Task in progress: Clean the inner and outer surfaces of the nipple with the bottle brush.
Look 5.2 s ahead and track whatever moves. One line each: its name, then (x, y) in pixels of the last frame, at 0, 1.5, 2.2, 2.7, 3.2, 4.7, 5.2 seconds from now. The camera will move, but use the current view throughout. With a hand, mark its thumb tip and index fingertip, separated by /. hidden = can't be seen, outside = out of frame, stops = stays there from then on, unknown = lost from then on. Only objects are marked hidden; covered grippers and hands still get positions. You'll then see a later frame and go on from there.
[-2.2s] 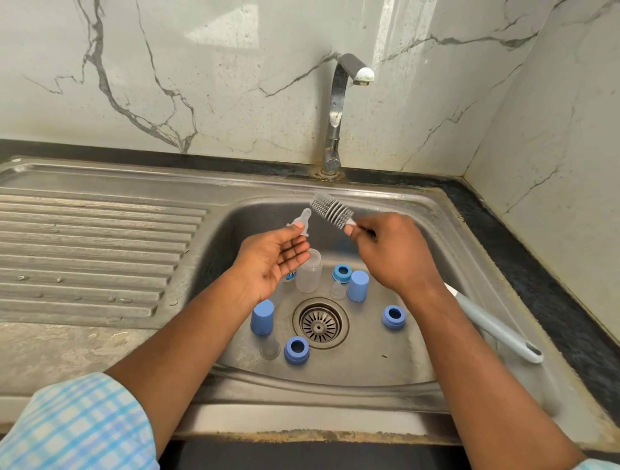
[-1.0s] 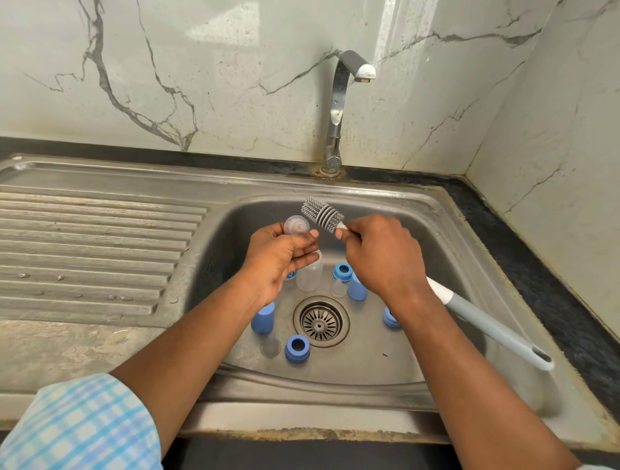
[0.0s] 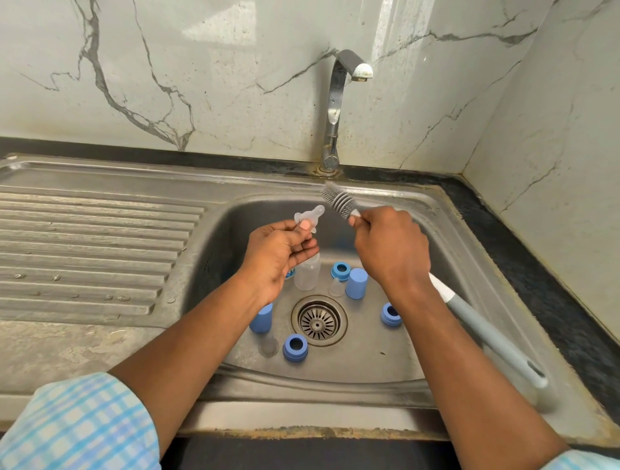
grey and white bottle brush: (439, 287) (473, 301) (453, 299) (453, 295) (450, 285) (430, 263) (422, 287)
clear bottle nipple: (308, 217) (356, 285) (362, 308) stops
clear bottle nipple: (268, 345) (268, 345) (268, 345) (276, 300) (284, 249) (277, 221) (271, 217)
left hand: (308, 227)/(312, 225) (356, 282)/(349, 285) (355, 308)/(346, 292) (276, 347)/(269, 326) (278, 249)/(281, 247) (286, 221)/(287, 209) (280, 219)/(282, 203)
right hand: (356, 213)/(359, 226) (384, 235)/(393, 250) (370, 234)/(377, 238) (355, 244)/(373, 258) (345, 242)/(358, 262) (319, 233)/(316, 230) (314, 230)/(319, 247)

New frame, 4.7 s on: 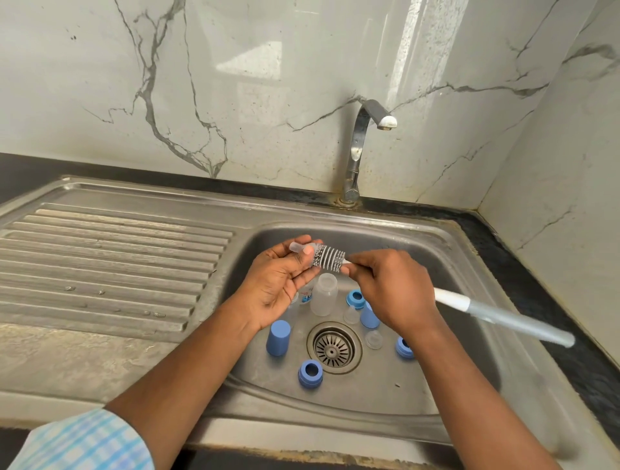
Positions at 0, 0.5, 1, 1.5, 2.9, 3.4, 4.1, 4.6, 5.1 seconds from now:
grey and white bottle brush: (448, 298) (440, 321) (438, 289) (460, 327) (429, 330) (440, 329) (450, 331) (444, 331) (429, 328)
clear bottle nipple: (303, 250) (298, 246) (290, 253) (295, 255) (305, 253) (298, 260) (308, 256) (303, 256) (307, 251)
left hand: (312, 251)/(314, 240) (307, 249)/(309, 234) (301, 250)/(298, 250) (299, 247)/(297, 246) (302, 276)/(304, 259) (308, 270)/(293, 246) (302, 256)/(302, 249) (303, 262)/(293, 247) (303, 265)/(300, 250)
right hand: (342, 264)/(339, 260) (338, 261)/(341, 277) (335, 263)/(341, 268) (353, 256)/(364, 281) (325, 277)/(325, 284) (339, 268)/(345, 286) (365, 254)/(364, 265) (355, 258)/(358, 277) (328, 273)/(330, 283)

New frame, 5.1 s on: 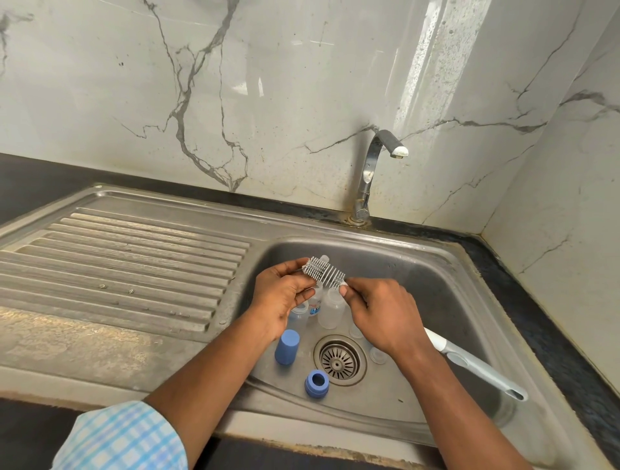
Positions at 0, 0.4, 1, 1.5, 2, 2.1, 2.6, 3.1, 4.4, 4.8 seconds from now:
grey and white bottle brush: (434, 340) (440, 335) (471, 383) (487, 428) (487, 402) (480, 391) (460, 355) (449, 360) (444, 373) (445, 373)
clear bottle nipple: (321, 264) (316, 268) (324, 287) (321, 310) (316, 289) (313, 282) (317, 287) (314, 286) (315, 285) (307, 288)
left hand: (317, 277)/(315, 262) (322, 281)/(317, 261) (323, 302)/(319, 279) (322, 324)/(313, 306) (312, 298)/(301, 286) (314, 294)/(304, 279) (317, 303)/(311, 282) (317, 301)/(311, 282) (317, 300)/(316, 281) (314, 301)/(310, 280)
right hand: (341, 285)/(342, 294) (349, 278)/(352, 289) (375, 296)/(377, 310) (370, 351)/(373, 358) (376, 319)/(377, 327) (372, 312)/(374, 321) (370, 281)/(375, 292) (358, 290)/(363, 302) (345, 307)/(345, 314) (344, 304)/(347, 314)

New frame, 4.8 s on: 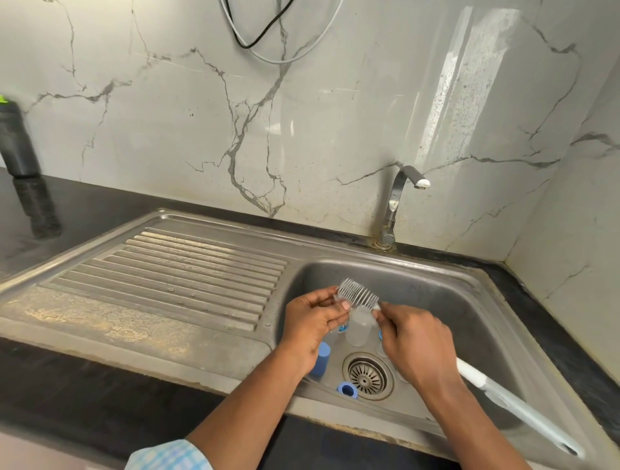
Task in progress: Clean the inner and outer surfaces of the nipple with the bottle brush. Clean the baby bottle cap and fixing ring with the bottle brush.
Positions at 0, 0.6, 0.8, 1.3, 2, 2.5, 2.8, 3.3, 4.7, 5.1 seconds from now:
grey and white bottle brush: (468, 373) (482, 378) (478, 375) (490, 375) (477, 377) (468, 375) (495, 379) (490, 375) (501, 360) (501, 364)
clear bottle nipple: (342, 297) (348, 295) (345, 294) (352, 297) (350, 296) (348, 296) (349, 292) (355, 299) (400, 348) (415, 387)
left hand: (349, 307)/(345, 290) (340, 293)/(339, 290) (341, 296)/(329, 287) (348, 305)/(329, 293) (349, 306)/(345, 289) (349, 306)/(341, 291) (348, 303)/(342, 284) (360, 309)/(358, 300) (392, 347)/(400, 342) (416, 388)/(418, 377)
right hand: (375, 310)/(378, 320) (392, 305)/(395, 319) (389, 306)/(392, 320) (406, 295)/(409, 304) (390, 303)/(390, 312) (374, 311)/(378, 319) (406, 301)/(410, 318) (402, 297)/(405, 307) (427, 295)/(426, 303) (429, 297)/(429, 303)

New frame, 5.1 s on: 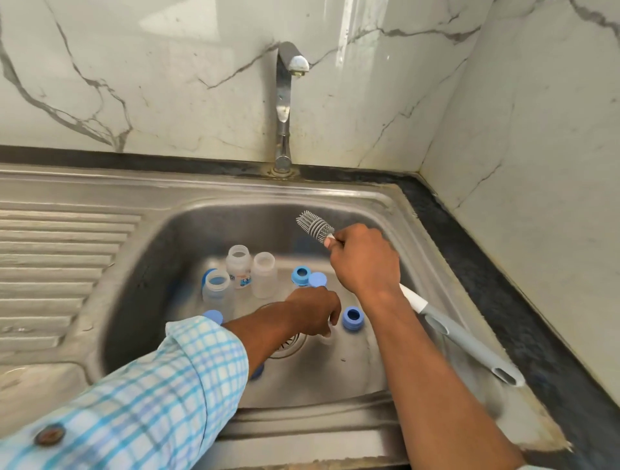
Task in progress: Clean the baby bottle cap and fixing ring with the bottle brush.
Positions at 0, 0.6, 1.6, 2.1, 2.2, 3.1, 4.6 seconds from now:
grey and white bottle brush: (411, 298) (414, 298) (405, 262) (393, 274) (397, 281) (401, 275) (380, 291)
blue fixing ring: (353, 318) (355, 318) (247, 228) (251, 238) (253, 238) (257, 234) (251, 222)
left hand: (330, 331)/(333, 319) (352, 315)/(344, 311) (229, 220)/(246, 223) (239, 243)/(248, 218) (240, 248)/(250, 220) (243, 246)/(253, 217) (238, 238)/(246, 215)
right hand: (330, 234)/(333, 240) (337, 230)/(341, 231) (298, 238)/(299, 235) (285, 254)/(287, 258) (282, 255)/(286, 264) (290, 242)/(292, 243) (272, 238)/(278, 255)

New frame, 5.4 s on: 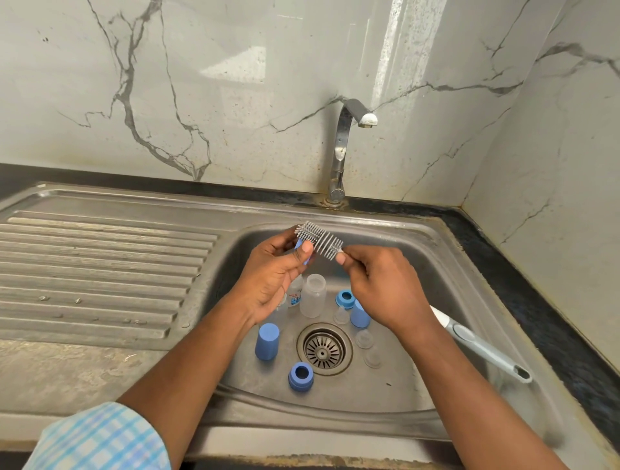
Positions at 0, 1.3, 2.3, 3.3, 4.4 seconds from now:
grey and white bottle brush: (439, 316) (451, 324) (456, 318) (457, 324) (453, 314)
blue fixing ring: (303, 246) (312, 243) (316, 249) (317, 241) (319, 256)
left hand: (312, 250)/(315, 231) (306, 256)/(291, 216) (318, 260)/(319, 237) (306, 246)/(308, 236) (325, 269)/(327, 247)
right hand: (340, 255)/(346, 274) (352, 250)/(364, 275) (358, 252)/(367, 275) (355, 250)/(367, 275) (351, 254)/(352, 267)

